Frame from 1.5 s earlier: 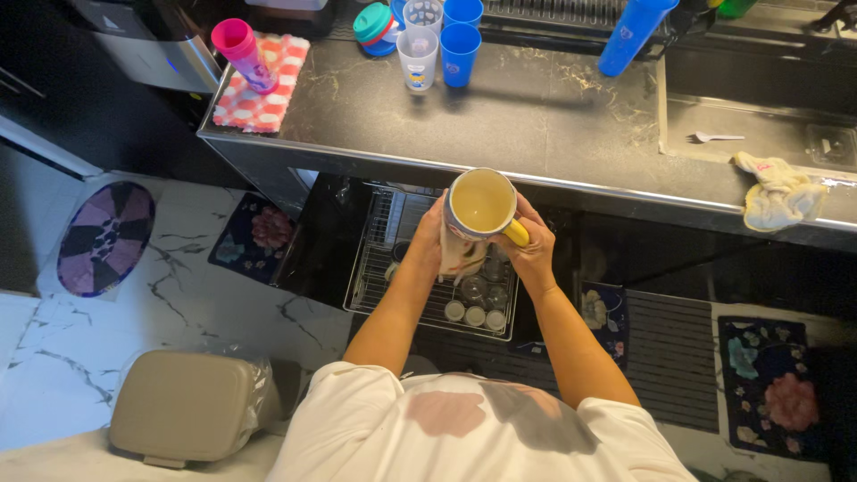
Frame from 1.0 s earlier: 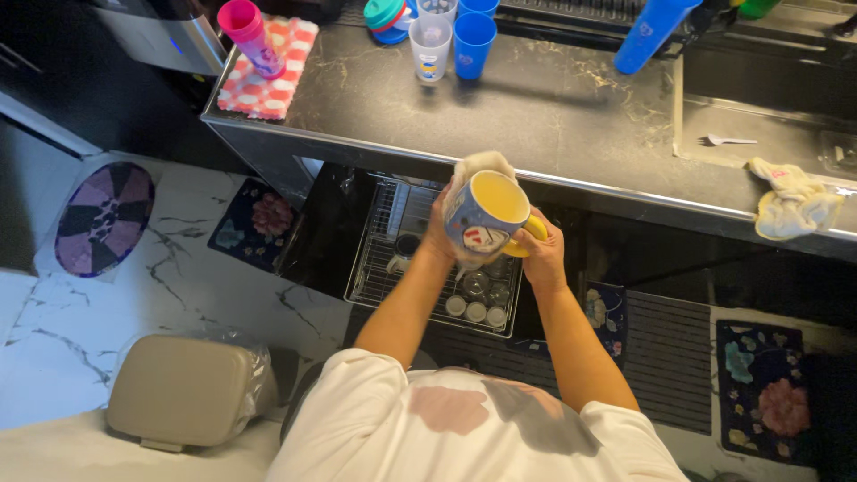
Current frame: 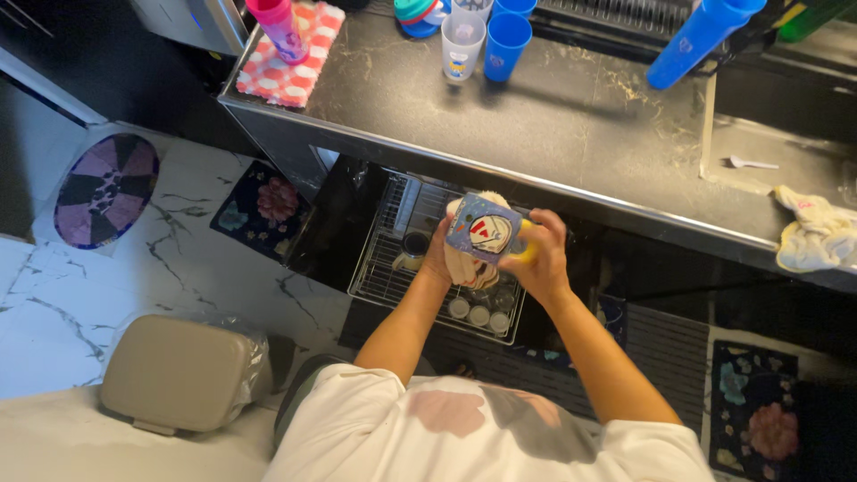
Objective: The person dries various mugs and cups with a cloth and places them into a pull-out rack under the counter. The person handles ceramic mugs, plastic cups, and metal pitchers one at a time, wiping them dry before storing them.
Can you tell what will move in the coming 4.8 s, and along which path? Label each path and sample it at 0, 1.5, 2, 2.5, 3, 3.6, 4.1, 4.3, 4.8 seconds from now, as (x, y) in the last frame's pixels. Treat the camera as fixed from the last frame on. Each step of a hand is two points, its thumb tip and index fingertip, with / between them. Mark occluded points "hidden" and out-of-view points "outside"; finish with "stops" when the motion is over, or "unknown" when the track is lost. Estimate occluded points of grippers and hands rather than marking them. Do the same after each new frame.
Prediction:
blue patterned mug with yellow handle: (483, 229) (539, 255) (540, 267) (548, 279) (545, 268) (502, 271) (431, 274) (424, 244) (406, 212)
cream cloth with orange trim: (469, 261) (531, 217) (547, 216) (551, 231) (525, 235) (478, 298) (411, 295) (388, 269) (389, 271)
left hand: (447, 214)/(480, 210) (546, 252)/(546, 222) (546, 229)/(558, 200) (546, 250)/(553, 236) (513, 203)/(558, 211) (490, 268)/(499, 265) (426, 282)/(423, 279) (390, 248)/(384, 263) (395, 260)/(388, 254)
right hand: (497, 261)/(522, 235) (550, 228)/(544, 219) (552, 264)/(569, 233) (559, 276)/(567, 249) (576, 270)/(585, 244) (514, 300)/(523, 282) (445, 285)/(445, 293) (435, 252)/(438, 262) (415, 217)/(419, 227)

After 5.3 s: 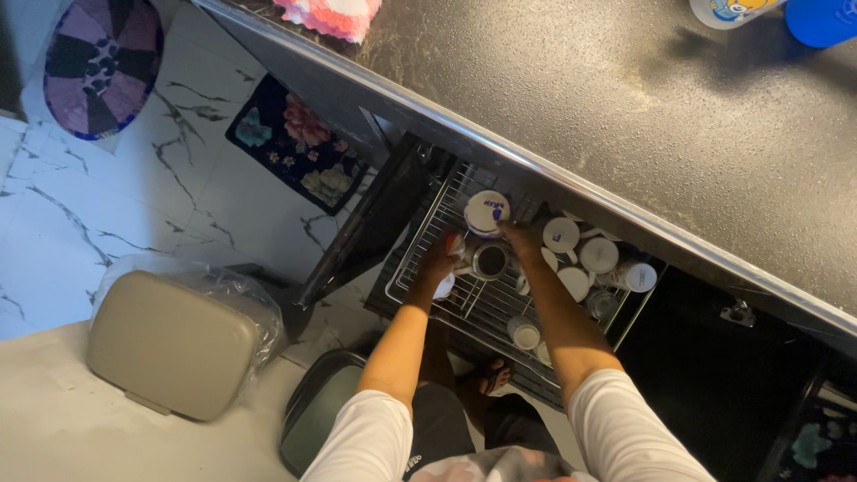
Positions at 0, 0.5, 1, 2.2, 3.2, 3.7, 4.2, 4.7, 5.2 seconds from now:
blue patterned mug with yellow handle: (486, 214) (462, 200) (467, 197) (468, 206) stops
cream cloth with orange trim: (449, 268) (447, 266) (450, 253) (459, 286) outside outside hidden hidden hidden
left hand: (463, 258)/(455, 235) (460, 260)/(457, 244) (462, 239)/(447, 220) (467, 243)/(454, 227) outside outside outside outside outside
right hand: (497, 219)/(503, 216) (477, 203)/(484, 206) (471, 198)/(481, 193) (470, 245)/(475, 238) outside outside outside outside outside

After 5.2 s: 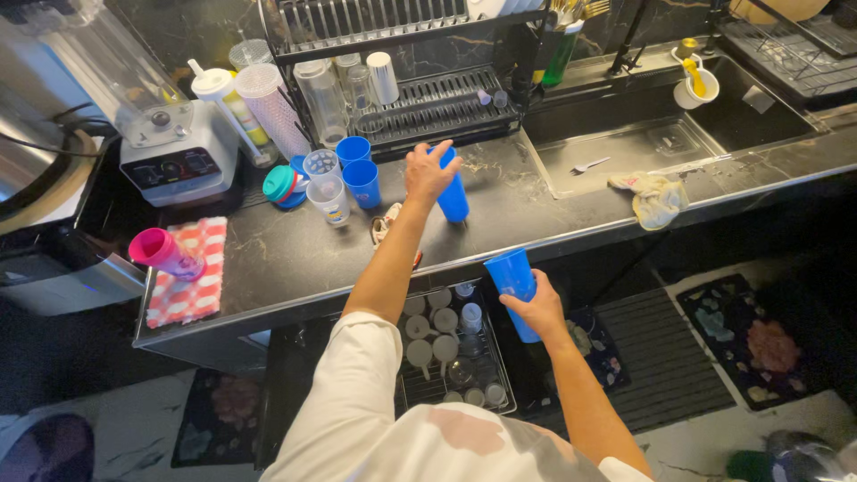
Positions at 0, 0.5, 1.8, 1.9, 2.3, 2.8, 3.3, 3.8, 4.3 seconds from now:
cream cloth with orange trim: (388, 228) (388, 228) (485, 300) (493, 308) (462, 284) (463, 286) (484, 296) (443, 292) (443, 284)
tall blue plastic cup: (517, 295) (498, 298) (497, 291) (496, 297) (486, 306) (482, 305) (492, 306) (483, 313) (467, 308)
left hand: (456, 162)/(446, 142) (441, 163)/(429, 146) (500, 312)/(495, 285) (507, 319)/(505, 293) (475, 257)/(456, 232) (476, 259)/(458, 235) (496, 303)/(479, 272) (443, 255)/(446, 243) (457, 256)/(436, 247)
right hand: (502, 297)/(529, 270) (489, 295)/(500, 277) (508, 270)/(473, 277) (511, 274)/(479, 277) (498, 284)/(475, 280) (493, 283)/(466, 293) (494, 271)/(471, 265) (497, 294)/(468, 291) (481, 288)/(456, 295)

